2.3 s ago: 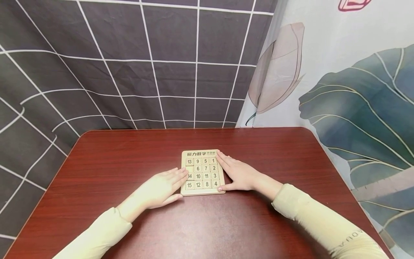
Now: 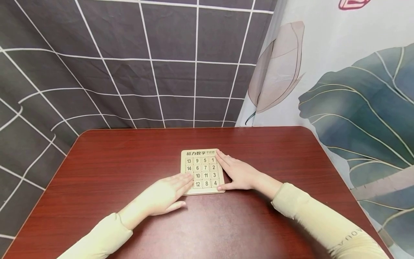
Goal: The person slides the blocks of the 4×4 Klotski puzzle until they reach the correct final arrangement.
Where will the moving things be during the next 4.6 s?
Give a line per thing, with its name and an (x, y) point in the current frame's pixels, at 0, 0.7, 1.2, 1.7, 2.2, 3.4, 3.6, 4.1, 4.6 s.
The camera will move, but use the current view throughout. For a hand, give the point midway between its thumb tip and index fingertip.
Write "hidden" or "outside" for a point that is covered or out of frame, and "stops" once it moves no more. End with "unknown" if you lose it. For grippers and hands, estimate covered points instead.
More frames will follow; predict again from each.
number 12 tile: (198, 184) (189, 185) hidden hidden hidden hidden hidden hidden hidden
number 8 tile: (206, 183) (206, 183) (206, 183) (204, 184) (198, 184) hidden hidden hidden hidden
number 4 tile: (215, 183) (215, 183) (215, 183) (215, 183) (215, 183) (206, 183) hidden hidden hidden
number 3 tile: (214, 175) (214, 175) (214, 175) (214, 175) (214, 175) (214, 175) (214, 175) (214, 179) (215, 183)
left hand: (192, 194) (189, 199) (198, 198) (202, 197) (198, 198) (205, 196) (210, 192) (213, 193) (213, 191)

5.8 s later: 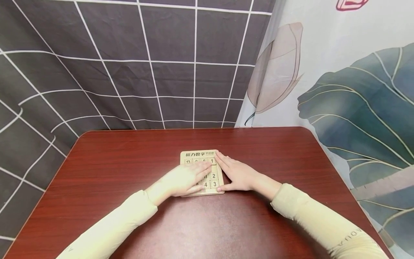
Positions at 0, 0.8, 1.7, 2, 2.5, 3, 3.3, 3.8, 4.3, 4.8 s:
left hand: (210, 179) (212, 178) (203, 170) (207, 170) (208, 171) (197, 172) (203, 171) (192, 172) (187, 173) (196, 173)

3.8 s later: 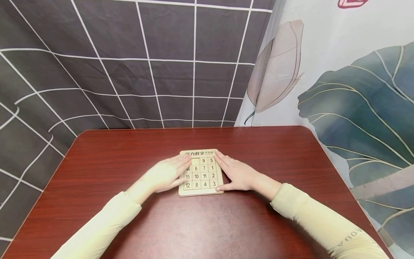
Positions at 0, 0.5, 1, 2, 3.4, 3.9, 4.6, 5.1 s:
left hand: (191, 171) (186, 173) (195, 173) (187, 175) (186, 187) (186, 181) (185, 198) (186, 192)

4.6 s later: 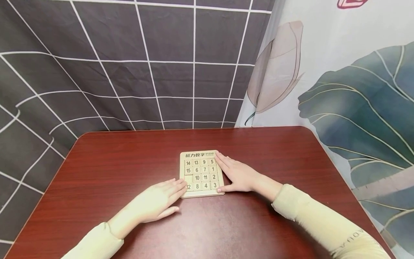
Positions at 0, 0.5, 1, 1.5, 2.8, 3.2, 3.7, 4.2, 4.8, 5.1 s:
number 12 tile: (188, 187) (188, 181) (188, 178) (188, 178) (188, 178) (188, 178) (188, 178) (188, 178) hidden hidden
number 4 tile: (206, 186) (206, 186) (206, 186) (206, 186) (205, 186) (197, 186) hidden hidden hidden hidden
left hand: (185, 199) (186, 194) (189, 193) (194, 200) (203, 199) (194, 200) (209, 198) (207, 198) (211, 192) (213, 191)

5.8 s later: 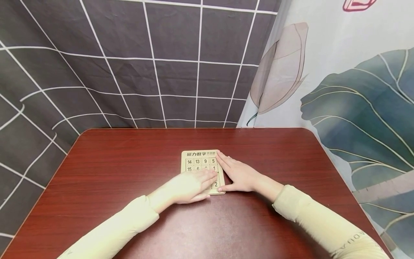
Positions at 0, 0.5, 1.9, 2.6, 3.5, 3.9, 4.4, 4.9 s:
left hand: (216, 187) (215, 180) (214, 178) (206, 170) (206, 171) (197, 172) (205, 172) (195, 173)

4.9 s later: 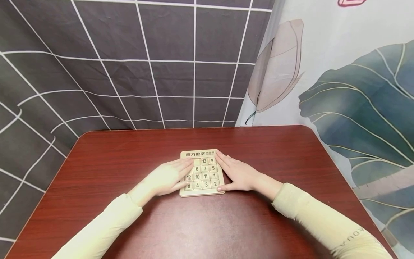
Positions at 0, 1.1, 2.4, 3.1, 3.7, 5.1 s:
number 12 tile: (189, 177) (189, 177) (189, 177) (188, 177) (188, 169) (188, 169)
number 8 tile: (189, 186) (189, 186) (189, 186) (189, 186) (189, 186) (188, 177)
left hand: (194, 174) (195, 173) (188, 183) (189, 186) (188, 181) (192, 193)

